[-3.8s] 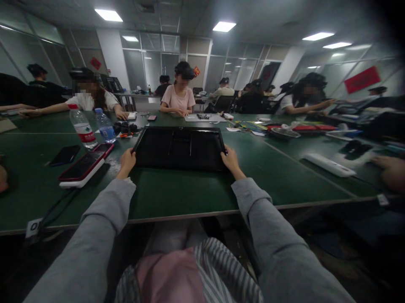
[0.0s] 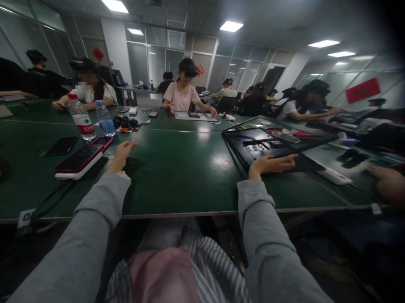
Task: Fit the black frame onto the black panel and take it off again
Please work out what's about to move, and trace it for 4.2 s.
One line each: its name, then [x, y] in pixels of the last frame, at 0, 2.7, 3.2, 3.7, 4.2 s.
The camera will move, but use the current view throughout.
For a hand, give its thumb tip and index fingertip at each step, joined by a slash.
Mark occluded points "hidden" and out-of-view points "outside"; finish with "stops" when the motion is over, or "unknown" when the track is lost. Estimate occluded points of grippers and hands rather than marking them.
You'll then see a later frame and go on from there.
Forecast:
black rectangular frame: [273, 139] [181, 151] [182, 140] [186, 136] [179, 139]
black panel: [271, 149] [268, 150] [251, 143] [186, 142] [179, 146]
left hand: [133, 140]/[134, 145] [152, 160]/[146, 156] [151, 156]/[146, 152] [152, 154]/[145, 150] [148, 161]/[144, 156]
right hand: [272, 159]/[297, 156] [271, 167]/[293, 171] [255, 157]/[272, 156] [226, 149]/[226, 146] [220, 149]/[221, 140]

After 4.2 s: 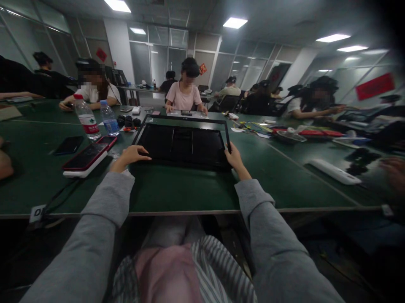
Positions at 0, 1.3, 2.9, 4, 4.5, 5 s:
black rectangular frame: [182, 139] [183, 145] [185, 147] [243, 140] [249, 136] [259, 129]
black panel: [182, 146] [183, 146] [185, 148] [243, 142] [256, 146] [276, 151]
left hand: [152, 160]/[147, 155] [141, 149]/[137, 150] [143, 148]/[142, 148] [141, 150]/[139, 150] [140, 151]/[138, 151] [137, 145]/[138, 150]
right hand: [223, 148]/[224, 139] [222, 151]/[224, 145] [229, 151]/[228, 144] [263, 159]/[280, 159] unknown

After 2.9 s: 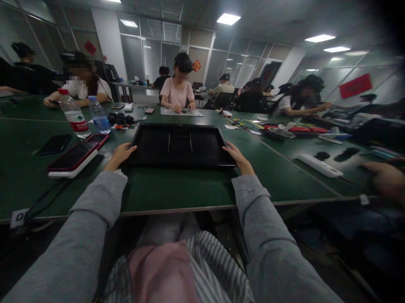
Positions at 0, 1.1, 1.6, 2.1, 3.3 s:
black rectangular frame: [179, 144] [235, 137] [241, 132] [250, 126] [177, 142]
black panel: [179, 146] [235, 139] [248, 142] [266, 147] [266, 147]
right hand: [222, 147]/[222, 141] [254, 155]/[270, 154] unknown

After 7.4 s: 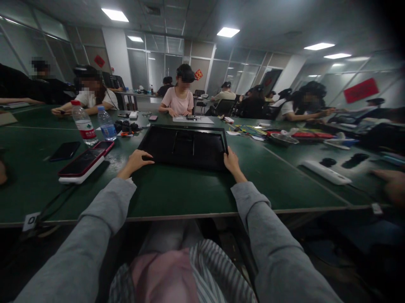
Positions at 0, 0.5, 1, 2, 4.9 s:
black panel: [184, 148] [184, 148] [185, 152] [187, 152] [267, 153]
left hand: [156, 162]/[153, 160] [151, 154]/[147, 149] [143, 153]/[142, 153] [142, 153]/[141, 153] [139, 156]/[138, 157]
right hand: [223, 153]/[226, 146] [221, 154]/[223, 147] [224, 157]/[226, 149] [226, 154]/[227, 148] [222, 158]/[221, 154]

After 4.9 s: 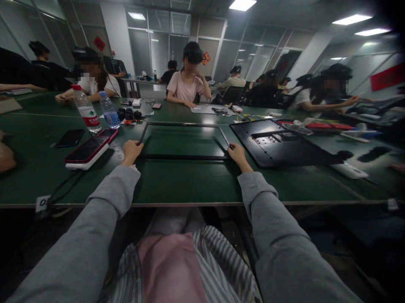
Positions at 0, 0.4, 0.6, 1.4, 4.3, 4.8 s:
black rectangular frame: [185, 140] [184, 143] [184, 144] [185, 143] [189, 130] [184, 117]
black panel: [278, 143] [278, 143] [278, 143] [278, 143] hidden [247, 134]
left hand: [143, 144]/[142, 145] [144, 145]/[143, 146] [144, 145]/[142, 145] [143, 145]/[142, 145] [159, 145]/[156, 144] [158, 139]/[151, 140]

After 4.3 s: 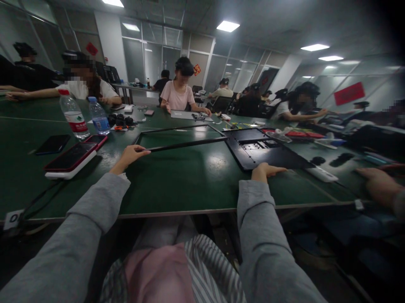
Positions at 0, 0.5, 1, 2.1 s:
black rectangular frame: [180, 137] [175, 125] [183, 133] [177, 141]
black panel: hidden [234, 142] [180, 144] [177, 143]

